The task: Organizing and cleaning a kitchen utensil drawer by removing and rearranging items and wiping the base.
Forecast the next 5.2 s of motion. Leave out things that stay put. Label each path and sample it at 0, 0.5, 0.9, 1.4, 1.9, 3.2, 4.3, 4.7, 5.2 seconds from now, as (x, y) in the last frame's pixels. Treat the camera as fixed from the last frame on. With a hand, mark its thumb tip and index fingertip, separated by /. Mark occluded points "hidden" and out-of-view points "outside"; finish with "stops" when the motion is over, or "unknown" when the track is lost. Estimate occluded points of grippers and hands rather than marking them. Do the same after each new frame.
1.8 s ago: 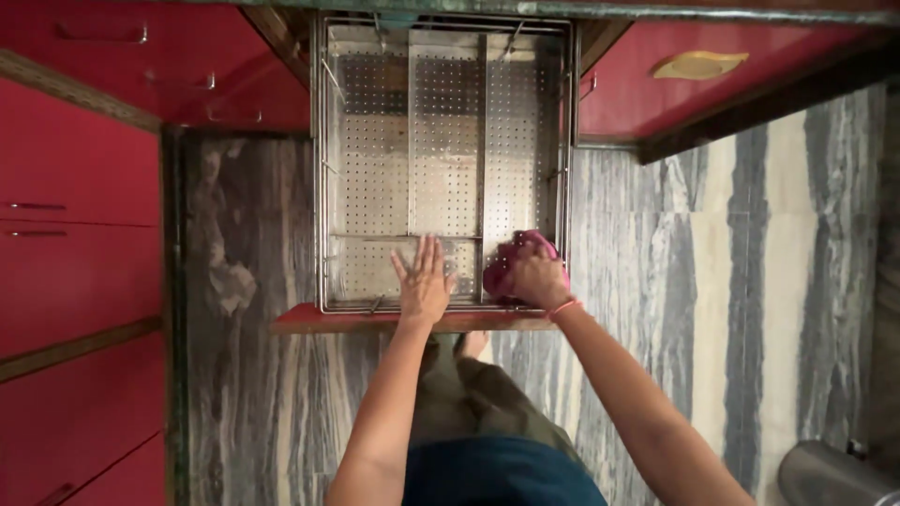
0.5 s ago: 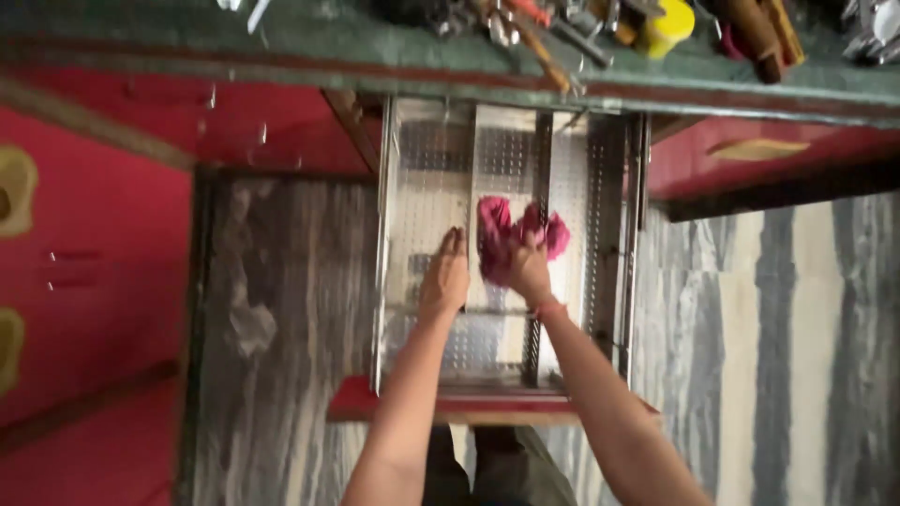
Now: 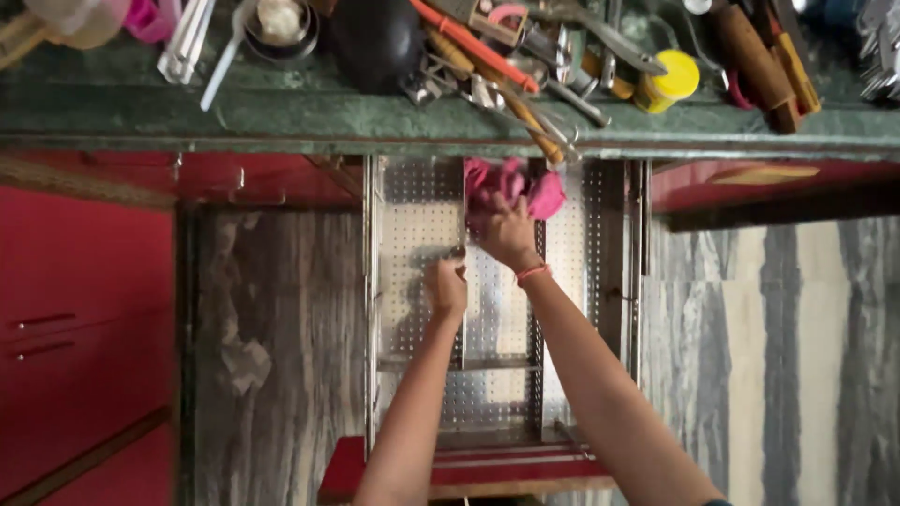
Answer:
pink cleaning cloth: (512, 190) (516, 187) (498, 285) (521, 304) (510, 323) (444, 184) (441, 314) (435, 307) (460, 282)
left hand: (459, 257)/(464, 258) (460, 269)/(463, 254) (461, 268)/(462, 253) (459, 305)/(464, 293) (461, 327)/(466, 315) (383, 294)/(382, 256) (390, 300)/(375, 268) (388, 297)/(370, 271) (386, 313)/(379, 280)
right hand: (478, 237)/(492, 215) (513, 205)/(519, 194) (481, 304)/(477, 290) (508, 343)/(509, 330) (496, 339)/(485, 330) (426, 202)/(438, 166) (420, 342)/(411, 329) (417, 356)/(417, 326) (447, 326)/(452, 316)

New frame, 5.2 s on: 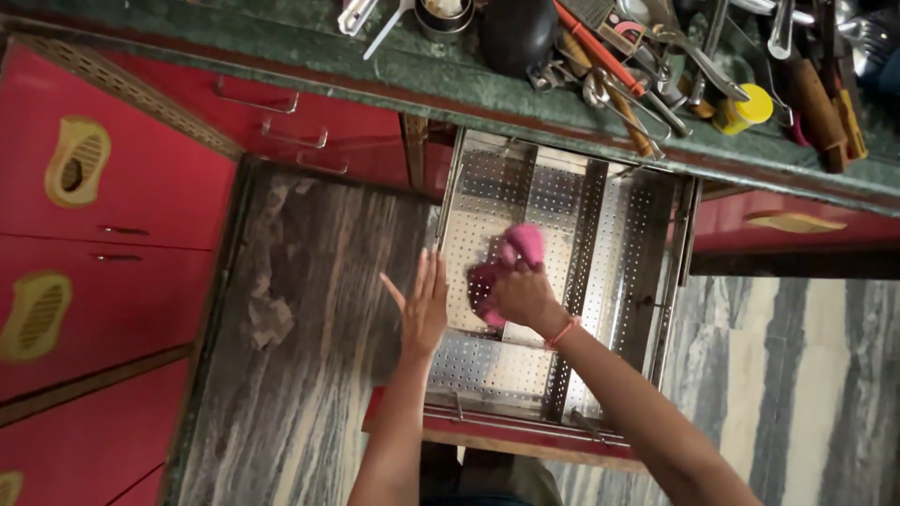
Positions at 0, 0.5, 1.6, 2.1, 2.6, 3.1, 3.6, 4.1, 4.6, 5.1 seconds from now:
pink cleaning cloth: (506, 273) (474, 319) (528, 371) (463, 330) (530, 332) (461, 338) (471, 340) (522, 340) (504, 359) (555, 386)
perforated steel drawer with red front: (554, 288) (554, 288) (554, 288) (554, 288) (554, 288) (554, 288) (554, 288) (554, 288) (554, 288) (537, 314)
left hand: (435, 287)/(438, 254) (431, 311)/(432, 278) (419, 363)/(411, 320) (416, 340)/(410, 305) (447, 350)/(421, 312) (421, 358)/(402, 318) (424, 367)/(404, 330) (422, 376)/(402, 338) (422, 377)/(401, 338) (423, 394)/(401, 356)
right hand: (487, 310)/(491, 303) (472, 367)/(465, 352) (489, 377)/(491, 366) (456, 357)/(459, 344) (516, 344)/(519, 342) (469, 337)/(461, 322) (460, 333)/(452, 327) (528, 354)/(532, 355) (508, 360)/(521, 361) (567, 400)/(571, 398)

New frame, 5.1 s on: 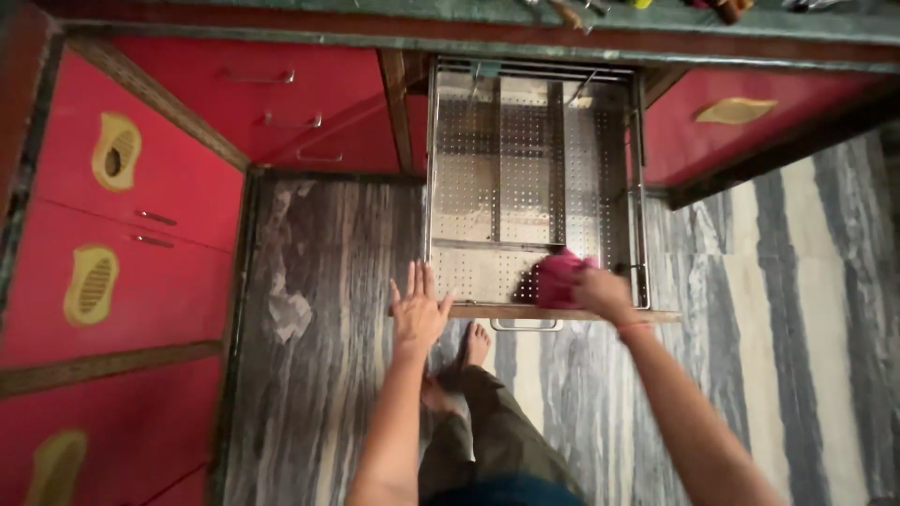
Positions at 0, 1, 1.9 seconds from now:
pink cleaning cloth: (562, 278) (578, 244) (577, 198)
perforated steel drawer with red front: (534, 197) (531, 153) (529, 139)
left hand: (448, 288)/(424, 259) (458, 228)/(403, 185) (468, 173)/(463, 179)
right hand: (575, 286)/(578, 287) (598, 232)/(592, 234) (607, 184)/(594, 182)

